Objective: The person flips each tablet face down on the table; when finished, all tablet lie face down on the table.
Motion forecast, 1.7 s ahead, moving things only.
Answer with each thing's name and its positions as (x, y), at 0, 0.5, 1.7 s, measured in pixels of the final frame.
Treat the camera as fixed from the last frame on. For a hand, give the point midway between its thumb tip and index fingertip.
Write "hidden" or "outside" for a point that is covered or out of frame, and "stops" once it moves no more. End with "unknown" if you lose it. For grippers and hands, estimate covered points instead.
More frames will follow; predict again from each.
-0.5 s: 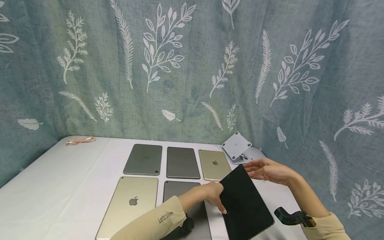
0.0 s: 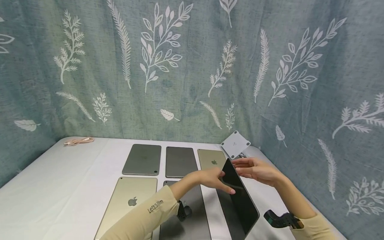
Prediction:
dark gray tablet with black screen: (240, 198) (230, 198) (225, 208)
left hand: (232, 185) (225, 173) (209, 186)
right hand: (237, 164) (227, 173) (230, 190)

